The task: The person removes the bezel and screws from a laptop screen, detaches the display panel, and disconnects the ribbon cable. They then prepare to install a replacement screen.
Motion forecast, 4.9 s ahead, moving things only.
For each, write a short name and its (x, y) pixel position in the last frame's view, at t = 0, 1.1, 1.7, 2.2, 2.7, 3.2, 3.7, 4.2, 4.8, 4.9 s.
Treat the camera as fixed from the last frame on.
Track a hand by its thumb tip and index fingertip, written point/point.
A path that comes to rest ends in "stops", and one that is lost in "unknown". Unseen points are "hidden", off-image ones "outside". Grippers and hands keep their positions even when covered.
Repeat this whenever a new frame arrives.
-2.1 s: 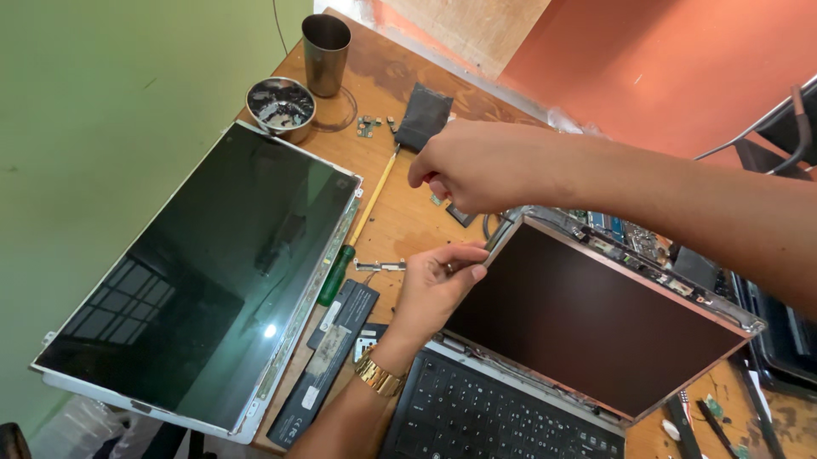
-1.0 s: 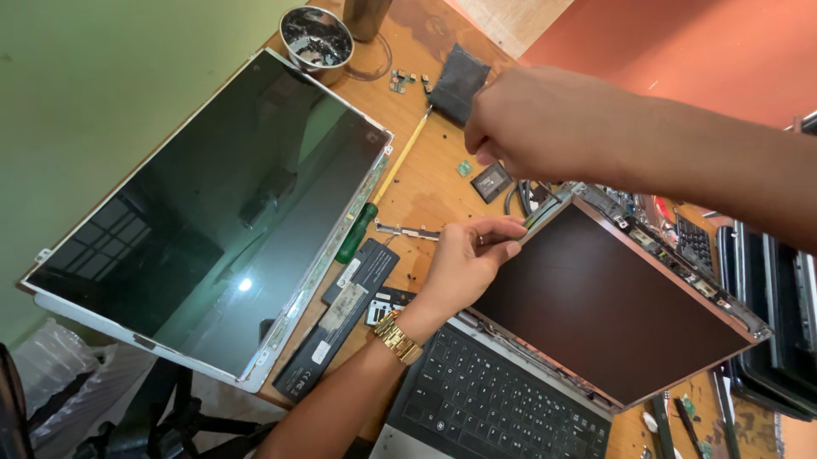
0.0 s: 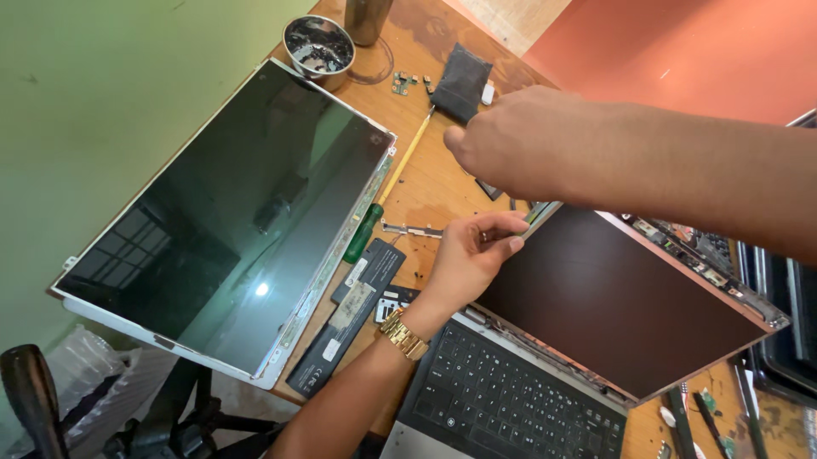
red-handled screwdriver: hidden (488, 141) (482, 169) (484, 162) (486, 155) (487, 148) (521, 136) (570, 119) (636, 237) (642, 233)
matte laptop display panel with white back: (613, 301) (621, 307) (628, 312) stops
right hand: (506, 169)/(490, 141) (520, 170)/(488, 152) (487, 180)/(475, 165) (504, 164)/(474, 149) (506, 167)/(468, 142) (501, 171)/(465, 142) (523, 156)/(465, 124) (567, 116)/(530, 89) (600, 228)/(611, 214) (604, 227)/(612, 215)

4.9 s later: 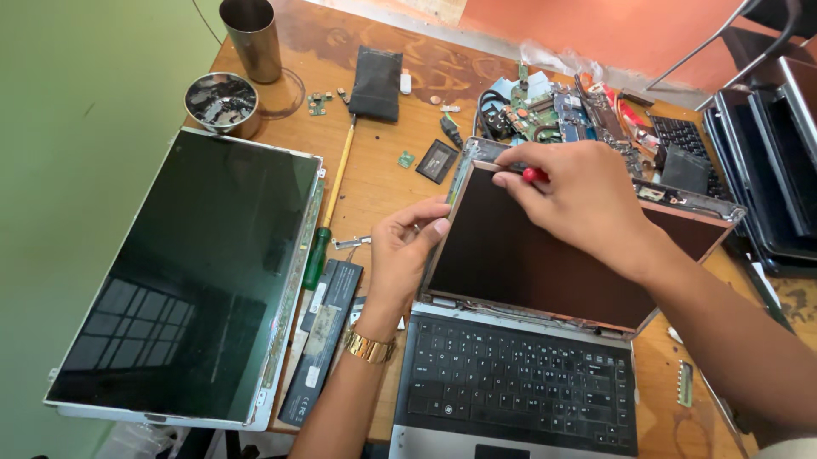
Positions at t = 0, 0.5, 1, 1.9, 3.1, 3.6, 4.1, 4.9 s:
red-handled screwdriver: (534, 176) (545, 175) (543, 172) (738, 323) (687, 324) (706, 304) (704, 299) (711, 323)
matte laptop display panel with white back: (562, 252) (563, 258) (562, 258) (529, 244) (557, 248) (560, 250) (556, 250) (555, 263)
left hand: (446, 224)/(448, 211) (445, 224)/(449, 211) (443, 217)/(451, 214) (422, 215)/(425, 207) (432, 208)/(431, 219) (432, 210)/(431, 219) (436, 210)/(433, 215) (434, 217)/(431, 210)
right hand: (497, 184)/(504, 170) (504, 186)/(507, 170) (507, 184)/(510, 168) (719, 302)/(707, 295) (662, 301)/(663, 292) (676, 279)/(680, 269) (671, 274)/(669, 272) (677, 292)/(676, 291)

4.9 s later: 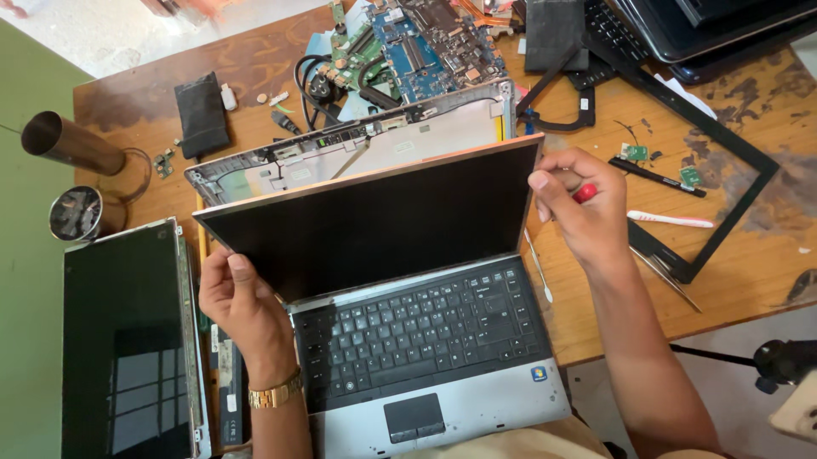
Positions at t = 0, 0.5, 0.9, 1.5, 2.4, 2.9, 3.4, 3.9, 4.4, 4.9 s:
red-handled screwdriver: (585, 194) (579, 191) (507, 147) (367, 148) (427, 188) (452, 264) (495, 329) (529, 378) (516, 387) (505, 391)
matte laptop display panel with white back: (383, 227) (379, 226) (380, 227) (381, 231) (378, 239) (374, 266) (421, 327) (432, 346) stops
left hand: (237, 256)/(237, 248) (234, 254)/(236, 250) (234, 253)/(243, 253) (237, 257)/(242, 252) (235, 262)/(240, 260) (237, 307)/(239, 294) (277, 394)/(277, 366) (295, 414)/(300, 390) (312, 382)/(299, 366) (297, 299)/(293, 292)
right hand: (536, 178)/(538, 176) (527, 175)/(530, 174) (458, 142)/(459, 134) (378, 145)/(365, 144) (390, 226)/(391, 186) (410, 271)/(414, 253) (477, 374)/(441, 360) (485, 426)/(455, 408) (462, 431)/(449, 414) (459, 407)/(452, 393)

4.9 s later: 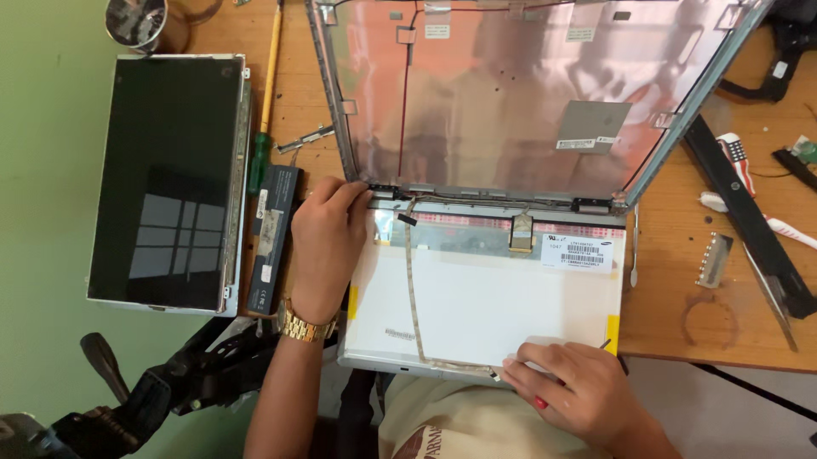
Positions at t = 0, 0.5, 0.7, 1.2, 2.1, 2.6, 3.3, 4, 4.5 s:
red-handled screwdriver: (564, 381) (564, 368) (569, 367) (569, 355) (701, 278) (682, 261) stops
metal tweezers: (770, 293) (770, 293) (770, 293) (770, 293) (770, 293) (777, 296) (810, 317) (770, 300) (729, 290)
left hand: (366, 196)/(363, 187) (375, 196)/(371, 190) (359, 198)/(354, 196) (316, 211)/(312, 212) (347, 219)/(343, 221) (355, 222)/(350, 224) (359, 224)/(353, 225) (357, 192)/(349, 195) (671, 71)/outside
right hand: (507, 375)/(508, 363) (506, 370)/(509, 355) (511, 365)/(514, 353) (520, 346)/(525, 336) (683, 275)/(699, 260) (768, 292)/(777, 301) (802, 340)/outside (741, 291)/(735, 279) (707, 278)/(706, 268)

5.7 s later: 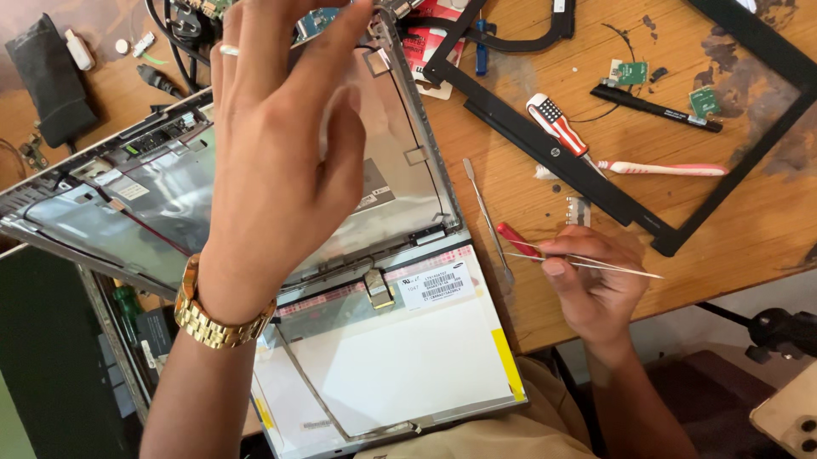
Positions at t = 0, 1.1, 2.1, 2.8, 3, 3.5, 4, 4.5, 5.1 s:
metal tweezers: (581, 260) (591, 253) (511, 261) (509, 269) (463, 326) (473, 314) (525, 261) (546, 237) (628, 238)
left hand: (325, 110)/(357, 28) (328, 119)/(329, 56) (310, 387)/(301, 372) (299, 386)/(294, 375) (344, 387)/(327, 373) (253, 390)/(249, 372) (187, 340)/(181, 343) (192, 332)/(184, 334) (159, 345)/(148, 348)
right hand: (548, 262)/(548, 247) (556, 248)/(555, 240) (488, 253)/(505, 242) (484, 269)/(498, 255) (449, 344)/(456, 322) (461, 328)/(472, 306) (505, 265)/(527, 255) (525, 235)/(545, 224) (607, 241)/(604, 244)

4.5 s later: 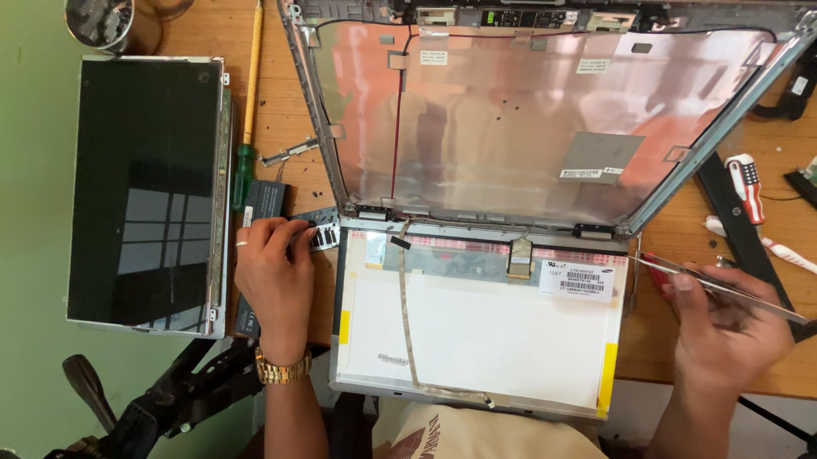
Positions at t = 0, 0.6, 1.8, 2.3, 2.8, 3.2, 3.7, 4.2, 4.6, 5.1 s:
metal tweezers: (719, 286) outside (687, 256) (686, 255) (686, 254) (690, 253) (687, 253) (695, 253) stops
left hand: (309, 228)/(301, 227) (304, 225)/(293, 222) (504, 117)/(503, 51) (537, 188)/(480, 40) (574, 199)/(525, 51) (532, 173)/(478, 24) (531, 172)/(492, 33) (516, 172)/(496, 25) (385, 50)/outside outside
right hand: (685, 276)/(710, 275) (801, 311)/(771, 314) (665, 240)/(681, 234) (667, 238)/(683, 232) (670, 237)/(686, 232) (671, 240)/(687, 233) (671, 241)/(688, 235) (676, 240)/(693, 234) stops

